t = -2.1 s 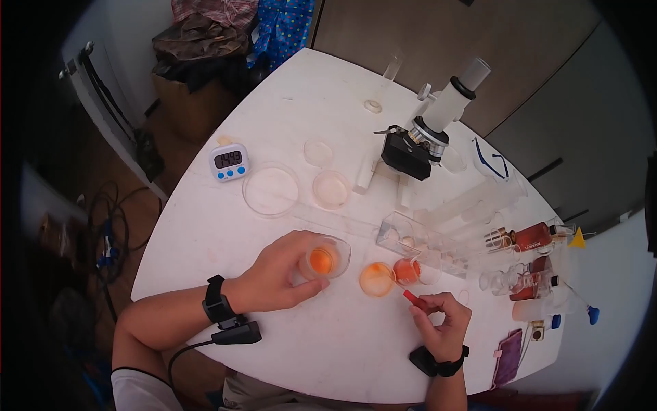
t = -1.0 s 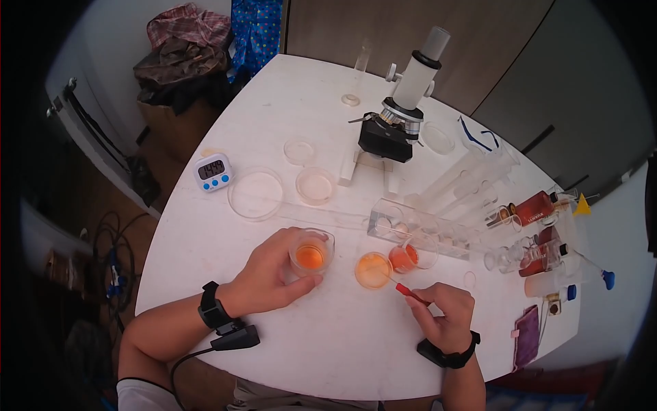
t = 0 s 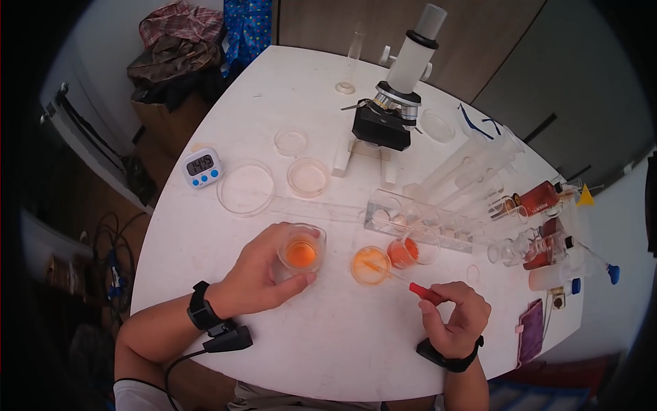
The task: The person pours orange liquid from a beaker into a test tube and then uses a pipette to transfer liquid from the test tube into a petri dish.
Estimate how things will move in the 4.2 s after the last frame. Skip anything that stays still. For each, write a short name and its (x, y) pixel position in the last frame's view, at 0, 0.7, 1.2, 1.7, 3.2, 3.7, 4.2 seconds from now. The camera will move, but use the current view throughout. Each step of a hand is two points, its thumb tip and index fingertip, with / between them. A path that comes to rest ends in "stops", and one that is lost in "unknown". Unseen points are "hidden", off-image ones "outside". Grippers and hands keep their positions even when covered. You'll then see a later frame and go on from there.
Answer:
glass dropper pipette with red bulb: (404, 283) (447, 267) (448, 267) (413, 290) (396, 280) (399, 283) (402, 283)
right hand: (417, 303)/(428, 291) (460, 287)/(474, 277) (460, 287)/(469, 282) (433, 305)/(442, 300) (409, 298)/(419, 294) (401, 306)/(418, 307) (405, 307)/(422, 311)

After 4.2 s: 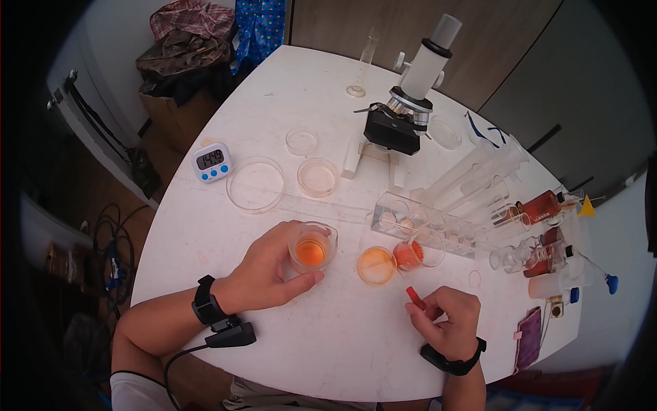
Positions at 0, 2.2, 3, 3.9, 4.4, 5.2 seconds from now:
glass dropper pipette with red bulb: (407, 285) (392, 289) (389, 289) (453, 269) (444, 274) (444, 272)
right hand: (409, 308)/(426, 312) (400, 308)/(411, 308) (397, 313)/(412, 311) (459, 299)/(467, 303) (451, 297)/(460, 305) (451, 296)/(459, 308)

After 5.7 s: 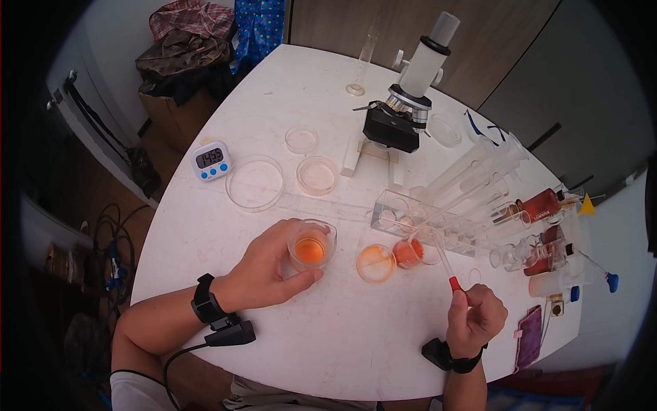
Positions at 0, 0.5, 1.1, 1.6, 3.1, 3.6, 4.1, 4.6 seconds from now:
glass dropper pipette with red bulb: (448, 267) (447, 270) (402, 289) (397, 286) (402, 285) (405, 284) (401, 283) (397, 279)
right hand: (453, 292)/(461, 303) (453, 296)/(460, 306) (413, 308)/(422, 311) (408, 306)/(417, 306) (408, 306)/(420, 306) (414, 305)/(425, 308) (413, 303)/(420, 305) (408, 296)/(415, 295)

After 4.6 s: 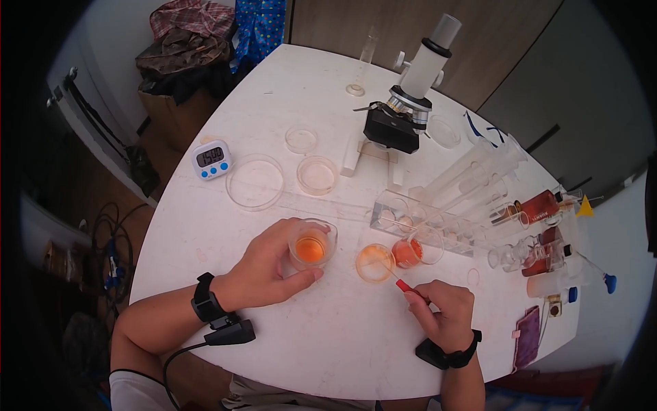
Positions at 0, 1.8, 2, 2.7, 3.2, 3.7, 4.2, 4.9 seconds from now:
glass dropper pipette with red bulb: (396, 278) (441, 266) (442, 266) (446, 267) (446, 267) (447, 267) (444, 265) (448, 273)
right hand: (407, 295)/(414, 295) (448, 292)/(455, 300) stops

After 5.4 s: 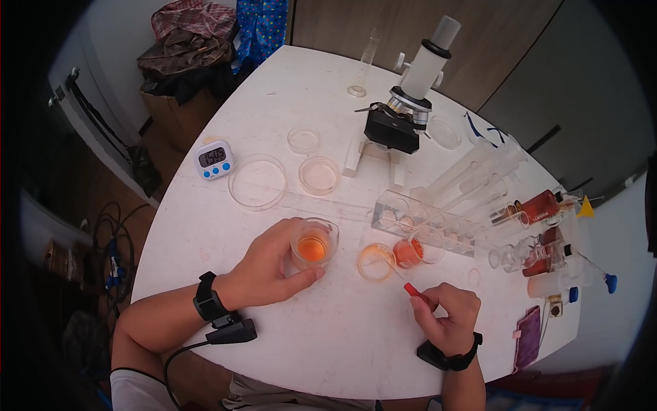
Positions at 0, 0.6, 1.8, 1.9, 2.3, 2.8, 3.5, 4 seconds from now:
glass dropper pipette with red bulb: (401, 279) (396, 276) (442, 272) (448, 269) (446, 270) (445, 273) (405, 275) (402, 276)
right hand: (412, 298)/(422, 304) (407, 294)/(415, 294) (445, 301)/(455, 305) (458, 295)/(463, 303) (454, 293)/(460, 303) (455, 297)/(456, 308) (416, 292)/(424, 298) (414, 291)/(421, 298)

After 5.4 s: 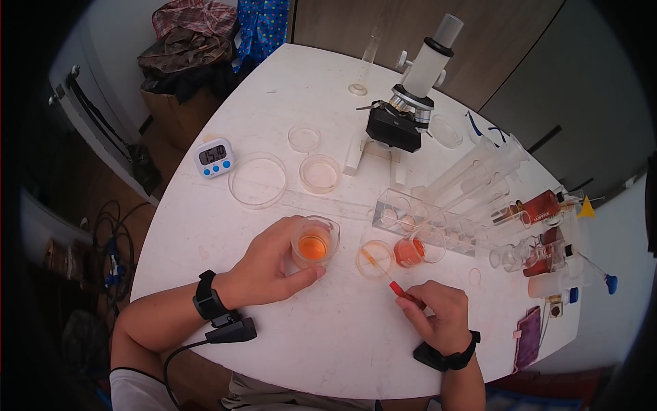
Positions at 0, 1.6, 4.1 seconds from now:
glass dropper pipette with red bulb: (390, 281) (459, 260) (453, 265)
right hand: (399, 301)/(407, 298) (471, 279)/(481, 274) (463, 288)/(469, 286)

